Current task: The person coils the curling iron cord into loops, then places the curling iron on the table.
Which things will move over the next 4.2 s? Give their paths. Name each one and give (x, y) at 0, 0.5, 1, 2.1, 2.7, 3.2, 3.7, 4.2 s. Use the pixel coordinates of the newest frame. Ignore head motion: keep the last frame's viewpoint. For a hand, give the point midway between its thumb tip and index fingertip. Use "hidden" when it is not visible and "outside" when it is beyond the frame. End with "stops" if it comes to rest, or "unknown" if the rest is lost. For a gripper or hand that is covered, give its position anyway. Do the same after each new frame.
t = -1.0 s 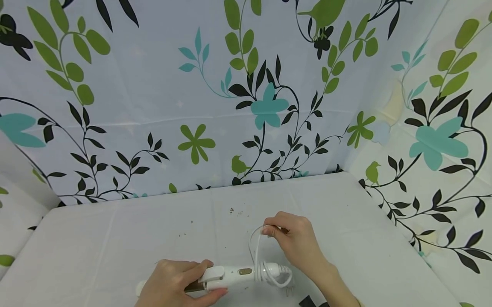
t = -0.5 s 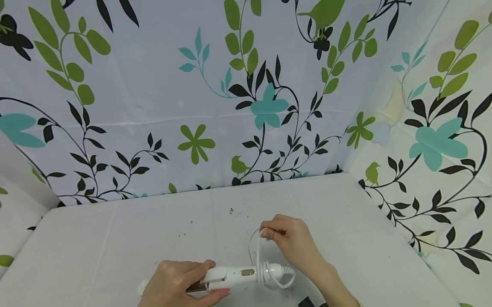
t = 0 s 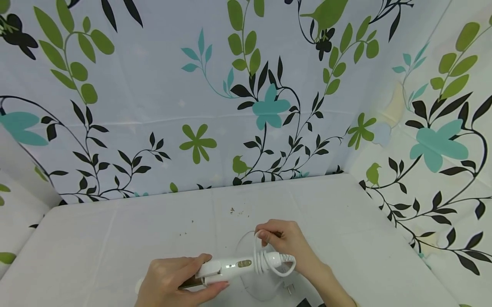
white curling iron with cord: (221, 269) (213, 255) (210, 250) (186, 232) (178, 229) (184, 235) (199, 245) (206, 253)
left hand: (216, 273) (207, 260) (205, 254) (180, 240) (170, 236) (177, 243) (191, 259) (199, 263)
right hand: (251, 234) (251, 241) (244, 245) (234, 248) (233, 260) (232, 260) (236, 255) (239, 252)

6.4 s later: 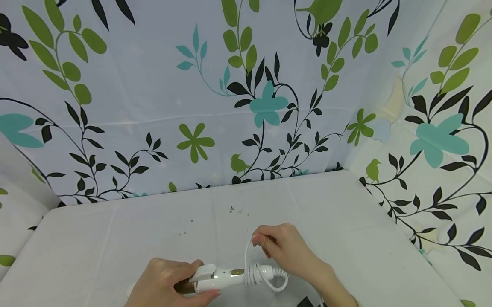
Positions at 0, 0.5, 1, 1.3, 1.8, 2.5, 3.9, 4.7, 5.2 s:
white curling iron with cord: (217, 278) (215, 274) (213, 267) (209, 261) (206, 256) (204, 247) (179, 230) (180, 232) (188, 239)
left hand: (206, 287) (208, 280) (207, 273) (204, 268) (200, 264) (196, 251) (171, 237) (174, 239) (182, 246)
right hand: (250, 245) (247, 242) (241, 245) (239, 250) (240, 252) (235, 259) (232, 245) (224, 268) (226, 267)

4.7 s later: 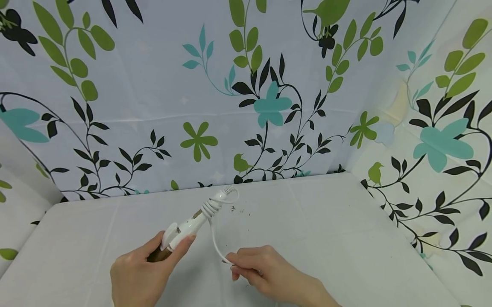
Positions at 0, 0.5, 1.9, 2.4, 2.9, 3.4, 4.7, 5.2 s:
white curling iron with cord: (183, 230) (190, 238) (212, 266) (212, 266) (214, 267) (219, 271) (225, 281) (226, 281)
left hand: (176, 237) (185, 244) (205, 273) (204, 274) (206, 273) (211, 278) (214, 289) (216, 286)
right hand: (226, 267) (228, 266) (246, 241) (256, 230) (262, 230) (252, 234) (251, 237) (249, 241)

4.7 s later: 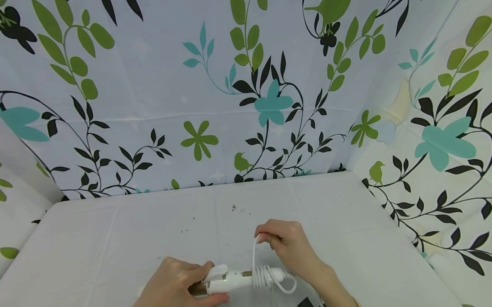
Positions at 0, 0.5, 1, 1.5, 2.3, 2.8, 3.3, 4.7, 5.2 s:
white curling iron with cord: (226, 281) (227, 280) (221, 271) (215, 261) (208, 252) (205, 247) (204, 246) (181, 229) (180, 229)
left hand: (215, 288) (217, 286) (214, 277) (208, 268) (200, 260) (199, 253) (200, 250) (172, 235) (172, 234)
right hand: (252, 237) (250, 241) (245, 241) (237, 246) (234, 253) (230, 251) (230, 249) (230, 253) (229, 268)

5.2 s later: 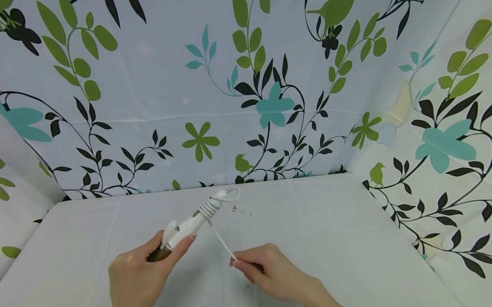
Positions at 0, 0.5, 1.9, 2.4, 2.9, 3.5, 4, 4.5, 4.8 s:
white curling iron with cord: (182, 229) (189, 236) (204, 251) (214, 269) (221, 279) (223, 286) (223, 286) (222, 276) (218, 268)
left hand: (173, 235) (183, 239) (197, 265) (207, 278) (213, 285) (211, 293) (215, 292) (215, 282) (212, 276)
right hand: (230, 268) (236, 266) (240, 256) (241, 255) (243, 253) stops

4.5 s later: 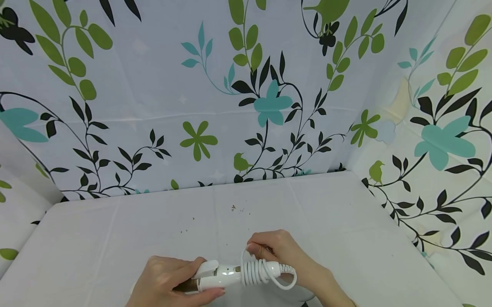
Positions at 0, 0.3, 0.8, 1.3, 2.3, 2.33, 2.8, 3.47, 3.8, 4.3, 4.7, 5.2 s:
white curling iron with cord: (219, 275) (215, 268) (210, 254) (207, 251) (193, 237) (193, 237) (201, 245) (198, 241) (189, 237) (180, 232) (180, 232) (185, 235)
left hand: (212, 281) (209, 276) (207, 258) (203, 252) (184, 239) (185, 239) (193, 244) (191, 241) (181, 236) (169, 232) (170, 233) (176, 235)
right hand: (245, 252) (244, 251) (248, 250) (241, 247) (240, 249) (240, 248) (247, 240) (235, 259) (231, 265) (233, 251) (235, 262) (233, 272)

